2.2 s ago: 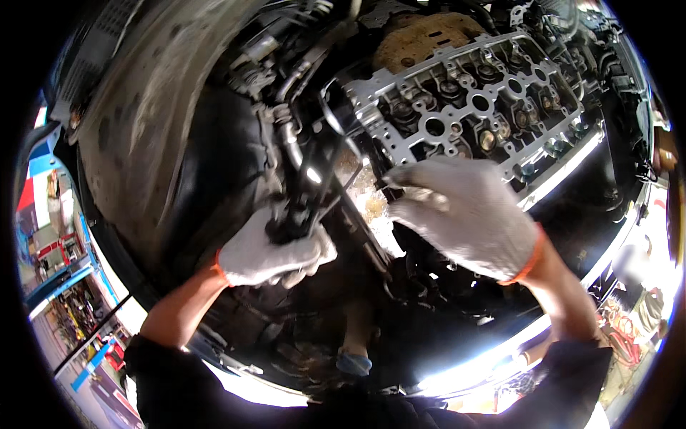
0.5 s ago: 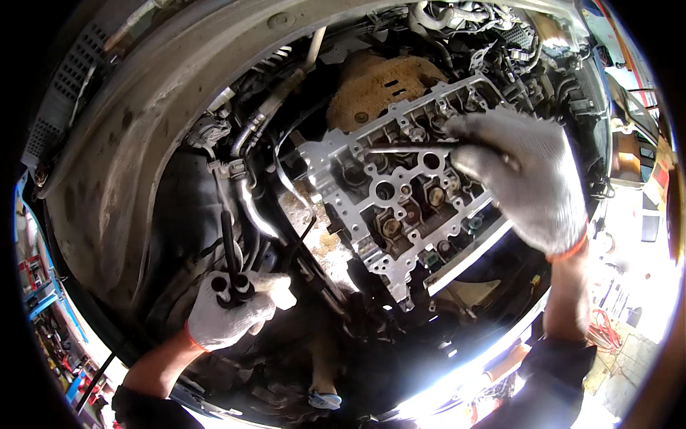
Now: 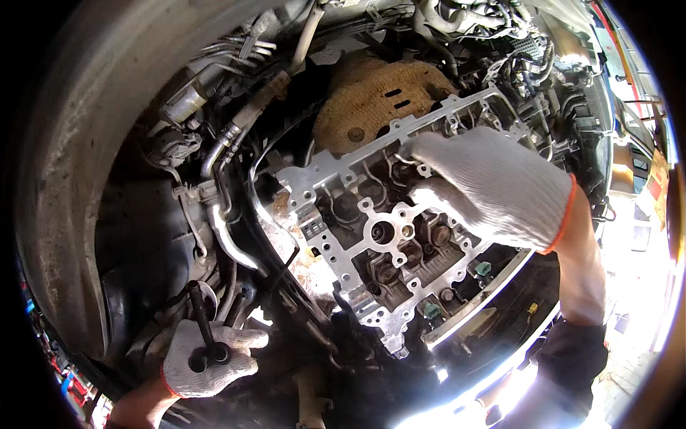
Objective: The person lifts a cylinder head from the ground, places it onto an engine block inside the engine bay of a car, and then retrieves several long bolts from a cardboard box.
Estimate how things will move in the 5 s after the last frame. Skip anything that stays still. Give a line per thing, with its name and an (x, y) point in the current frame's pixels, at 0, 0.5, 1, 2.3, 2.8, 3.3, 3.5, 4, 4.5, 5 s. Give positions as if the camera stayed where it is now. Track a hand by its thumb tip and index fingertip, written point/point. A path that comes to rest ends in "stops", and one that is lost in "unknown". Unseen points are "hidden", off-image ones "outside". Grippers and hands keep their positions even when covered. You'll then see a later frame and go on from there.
bunch of long dark bolts: (206, 335) (210, 336) (213, 338) (219, 341) (219, 341) (219, 344) (223, 344) (223, 343) (225, 348) (226, 351)
long dark head bolt: (431, 207) (424, 196) (420, 188) (422, 198) (417, 196) (433, 173) (440, 172) (428, 175) (417, 179) (407, 184)
left hand: (251, 364)/(254, 340) (253, 369)/(254, 346) (258, 371)/(257, 350) (262, 374)/(260, 353) (261, 373)/(259, 352) (263, 372)/(261, 354) (264, 373)/(262, 355) (263, 374)/(262, 354) (265, 376)/(262, 357) (262, 379)/(262, 356)
right hand: (438, 183)/(430, 153) (408, 185)/(417, 163) (424, 184)/(442, 183) (449, 185)/(451, 189) (437, 173)/(447, 182) (451, 150)/(452, 157) (453, 149)/(454, 159) (433, 151)/(442, 158) (421, 151)/(433, 156) (418, 157)/(431, 163)

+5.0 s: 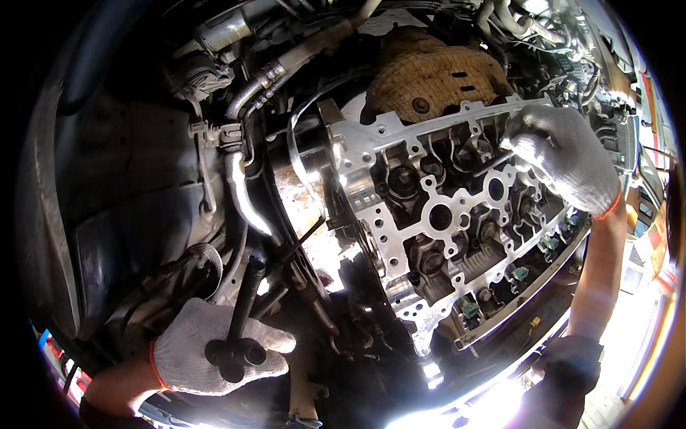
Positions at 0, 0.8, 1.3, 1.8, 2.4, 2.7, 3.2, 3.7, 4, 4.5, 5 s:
bunch of long dark bolts: (237, 330) (229, 319) (198, 296) (216, 317) (233, 320) (233, 329) (236, 325) (218, 312) (229, 318) (235, 323) (240, 325)
long dark head bolt: (493, 163) (522, 155) (537, 155) (527, 149) (506, 151) (500, 150) (514, 150) (534, 139) (530, 142) (529, 144) (524, 145)
left hand: (280, 371)/(284, 342) (282, 362)/(283, 336) (255, 323)/(259, 316) (267, 356)/(276, 327) (266, 352)/(279, 322) (268, 351)/(272, 315) (280, 352)/(280, 325) (266, 353)/(266, 333) (281, 356)/(286, 330) (289, 358)/(293, 329) (290, 360)/(292, 336)
right hand: (515, 137)/(519, 148) (530, 131)/(523, 141) (554, 115)/(544, 122) (545, 124)/(532, 118) (529, 108)/(520, 122) (532, 104)/(520, 113) (542, 110)/(530, 126) (555, 109)/(543, 123) (551, 123)/(547, 110) (547, 118)/(547, 117) (547, 113)/(546, 107)

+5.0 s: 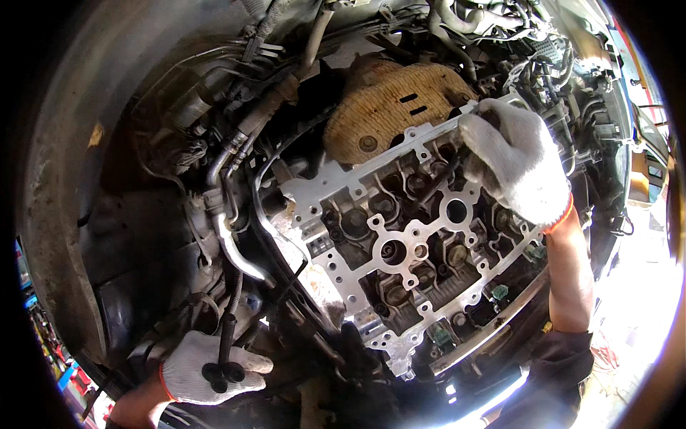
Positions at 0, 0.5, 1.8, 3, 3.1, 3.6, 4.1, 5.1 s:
bunch of long dark bolts: (223, 359) (221, 360) (221, 359) (217, 360) (215, 358) (219, 356) (218, 357) outside
long dark head bolt: (441, 179) (442, 160) hidden hidden hidden hidden hidden hidden
left hand: (262, 386)/(262, 368) (263, 385)/(264, 364) (261, 381)/(266, 367) (259, 385)/(261, 363) (256, 377)/(261, 356) (256, 384)/(259, 364) (249, 378)/(261, 369) outside
right hand: (460, 136)/(463, 126) (479, 99)/(483, 136) (440, 174)/(454, 157) (445, 164)/(438, 146) (445, 165)/(445, 146) (407, 170)/(416, 142) (401, 192)/(405, 179) outside

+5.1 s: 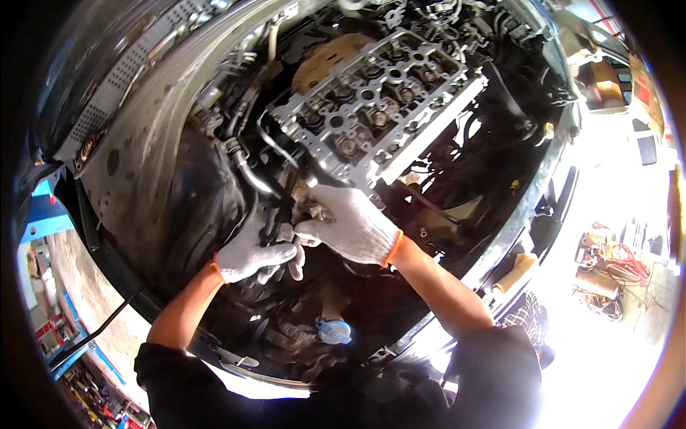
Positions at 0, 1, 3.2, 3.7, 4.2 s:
bunch of long dark bolts: (273, 223) (196, 72) hidden hidden hidden
long dark head bolt: (301, 193) (380, 43) (369, 48) stops
left hand: (297, 249)/(305, 243) (195, 46)/(197, 30) unknown
right hand: (304, 224)/(310, 207) (381, 32)/(379, 24) (366, 30)/(367, 27) (373, 21)/(378, 23) (364, 30)/(366, 30)

